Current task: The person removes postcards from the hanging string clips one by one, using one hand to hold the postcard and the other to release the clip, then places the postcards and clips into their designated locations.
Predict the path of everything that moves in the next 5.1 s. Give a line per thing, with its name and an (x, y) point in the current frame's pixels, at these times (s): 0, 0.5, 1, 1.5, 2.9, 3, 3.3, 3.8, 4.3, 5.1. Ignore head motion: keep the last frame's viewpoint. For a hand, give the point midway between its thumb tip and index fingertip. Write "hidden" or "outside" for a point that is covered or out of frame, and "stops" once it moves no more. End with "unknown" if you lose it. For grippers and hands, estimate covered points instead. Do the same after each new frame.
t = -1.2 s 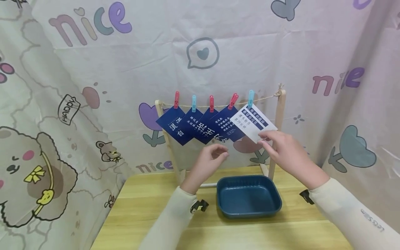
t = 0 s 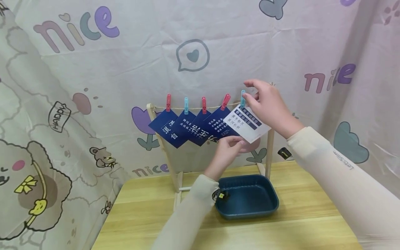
white postcard with navy stripes: (247, 124) (247, 125) (249, 126) (258, 140) (251, 170) stops
left hand: (242, 141) (247, 141) (250, 141) (250, 138) (250, 150) (250, 150) (249, 154) (251, 162) (250, 174) (245, 177)
right hand: (241, 87) (238, 91) (239, 91) (240, 92) (244, 95) (245, 97) (248, 112) (255, 123) (257, 125) (258, 129)

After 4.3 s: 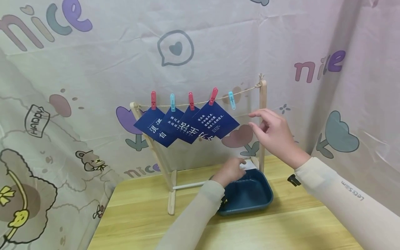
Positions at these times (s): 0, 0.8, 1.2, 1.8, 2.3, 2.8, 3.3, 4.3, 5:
white postcard with navy stripes: (248, 165) (247, 164) (244, 161) (242, 153) (239, 163) (221, 172) (206, 183) (191, 204) (193, 209)
left hand: (243, 169) (238, 172) (236, 164) (231, 149) (224, 151) (205, 157) (191, 165) (177, 187) (180, 193)
right hand: (247, 120) (248, 124) (248, 125) (247, 126) (245, 126) (244, 127) (238, 129) (232, 108) (226, 102)

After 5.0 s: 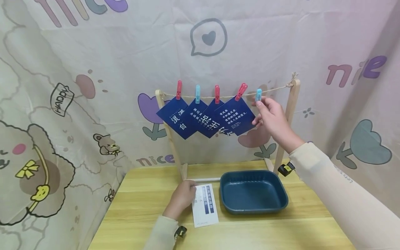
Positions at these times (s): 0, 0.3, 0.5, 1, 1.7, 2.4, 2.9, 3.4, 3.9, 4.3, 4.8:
light blue clothespin: (259, 96) (258, 96) (258, 95) (259, 96) (259, 99) (262, 103) (267, 112) (272, 125) (267, 137) (255, 151) (255, 154)
right hand: (253, 99) (252, 100) (252, 100) (252, 101) (254, 104) (258, 109) (262, 118) (267, 132) (263, 144) (252, 156) (251, 160)

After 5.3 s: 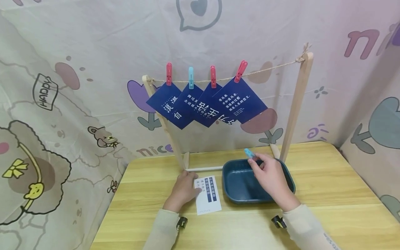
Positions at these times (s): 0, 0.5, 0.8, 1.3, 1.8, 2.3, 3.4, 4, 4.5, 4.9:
light blue clothespin: (250, 154) (243, 166) (241, 174) (238, 185) (238, 192) stops
right hand: (247, 159) (242, 169) (241, 175) (238, 186) (239, 193) (239, 195) (236, 180) (236, 176) (236, 175) (237, 172)

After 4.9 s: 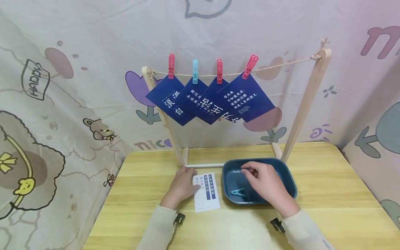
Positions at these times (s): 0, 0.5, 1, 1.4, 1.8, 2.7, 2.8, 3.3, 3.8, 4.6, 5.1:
left hand: (194, 181) (192, 175) (226, 154) (241, 131) (249, 125) (253, 127) (253, 127) (252, 129) stops
right hand: (238, 172) (244, 165) (252, 160) (255, 159) (256, 160) (265, 116) (266, 107) (264, 66) (262, 39) (251, 49) (251, 52)

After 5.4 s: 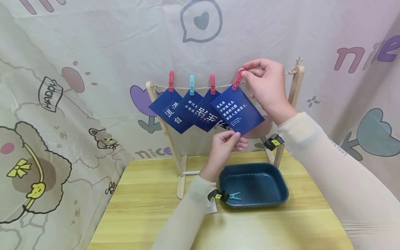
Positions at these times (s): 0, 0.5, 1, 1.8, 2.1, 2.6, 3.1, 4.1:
navy postcard with four lines of white text: (238, 110) (237, 110) (236, 110) (236, 117) (237, 126) (237, 139) (230, 151) (217, 163)
red clothespin: (238, 79) (238, 78) (241, 72) (248, 83) (245, 101) (246, 127) (250, 147) (248, 161)
left hand: (239, 135) (239, 135) (237, 137) (237, 142) (237, 150) (235, 162) (228, 175) (213, 186)
right hand: (240, 67) (240, 65) (245, 61) (254, 78) (252, 97) (253, 126) (255, 148) (253, 160)

